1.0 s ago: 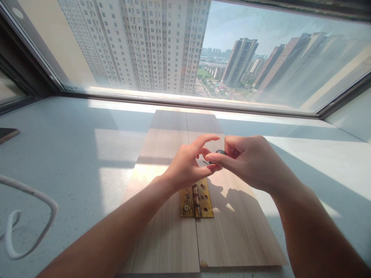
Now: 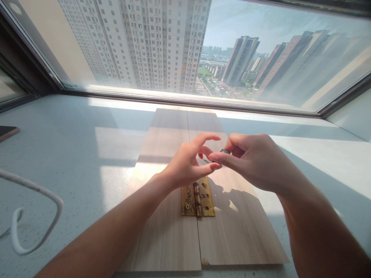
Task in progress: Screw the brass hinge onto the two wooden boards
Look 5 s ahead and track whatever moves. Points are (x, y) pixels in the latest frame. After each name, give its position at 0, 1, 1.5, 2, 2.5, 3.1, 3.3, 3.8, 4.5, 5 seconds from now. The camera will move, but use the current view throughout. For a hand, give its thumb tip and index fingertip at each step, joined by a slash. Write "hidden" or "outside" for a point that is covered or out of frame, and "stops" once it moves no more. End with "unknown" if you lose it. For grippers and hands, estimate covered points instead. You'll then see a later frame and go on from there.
small black-handled screwdriver: (219, 158) (216, 161) (217, 160) (218, 161) (218, 161) (220, 161) (221, 162) (222, 164) (211, 168) (208, 168)
left hand: (220, 167)/(220, 142) (219, 171)/(222, 137) (220, 171)/(223, 143) (216, 169)/(224, 139) (221, 170)/(231, 145) (217, 168)/(223, 146) (215, 168)/(224, 149) (186, 137)/(189, 143) (148, 169)/(153, 164) (148, 170)/(152, 165)
right hand: (209, 154)/(235, 163) (216, 160)/(216, 166) (207, 158)/(224, 170) unknown

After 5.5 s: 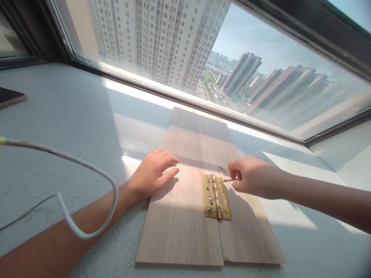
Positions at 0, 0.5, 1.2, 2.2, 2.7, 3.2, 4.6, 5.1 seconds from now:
small black-handled screwdriver: (238, 179) (234, 179) (233, 179) (233, 178) (236, 178) (236, 177) (240, 171) (243, 175)
right hand: (241, 180)/(239, 183) (243, 181)/(242, 187) (246, 179)/(247, 190) (245, 179)/(248, 191) (238, 182)/(235, 181) (245, 179)/(247, 190) (245, 175)/(244, 172) (248, 176)/(253, 181)

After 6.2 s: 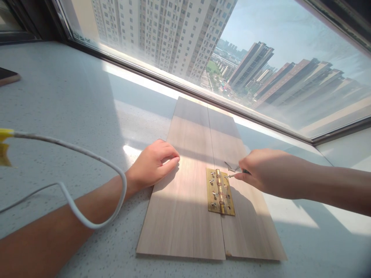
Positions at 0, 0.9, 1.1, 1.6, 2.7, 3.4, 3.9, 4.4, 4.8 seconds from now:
right hand: (238, 173)/(257, 182) (254, 170)/(254, 181) (242, 172)/(250, 179) (254, 178)/(256, 186) unknown

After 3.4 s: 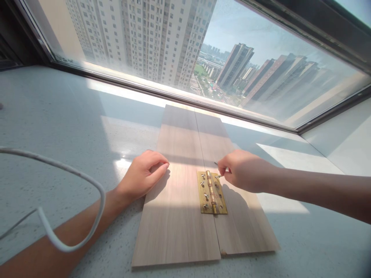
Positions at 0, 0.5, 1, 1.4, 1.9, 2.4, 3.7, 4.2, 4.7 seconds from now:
right hand: (230, 177)/(225, 179) (230, 175)/(228, 176) (237, 170)/(236, 178) (239, 169)/(243, 178) (235, 175)/(242, 183) (232, 176)/(234, 178) (229, 172)/(239, 179) (232, 177)/(234, 176) (240, 170)/(242, 181)

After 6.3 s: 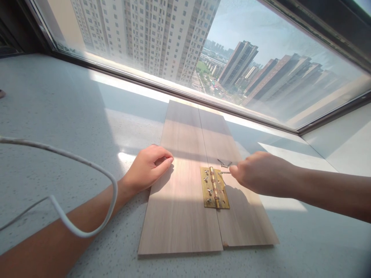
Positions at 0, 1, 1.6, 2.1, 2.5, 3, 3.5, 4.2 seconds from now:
small black-handled screwdriver: (234, 170) (232, 170) (231, 169) (232, 168) (234, 171) (232, 170) (238, 163) (259, 157)

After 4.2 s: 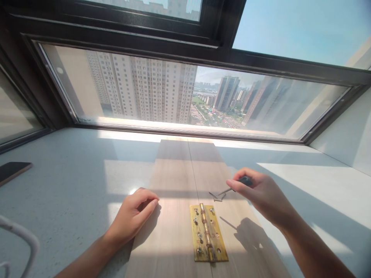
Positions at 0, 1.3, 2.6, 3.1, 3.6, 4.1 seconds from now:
small black-handled screwdriver: (237, 185) (223, 198) (219, 191) (218, 201) (219, 210) (188, 185)
left hand: (156, 198)/(158, 205) (154, 199)/(157, 205) (227, 186)/(226, 197) (235, 179)/(227, 200) (251, 199)/(225, 208) (192, 160)/(182, 177)
right hand: (229, 179)/(238, 189) (216, 190)/(227, 199) (244, 199)/(242, 199) (244, 199)/(242, 200) (230, 200)/(228, 203) (221, 193)/(220, 197)

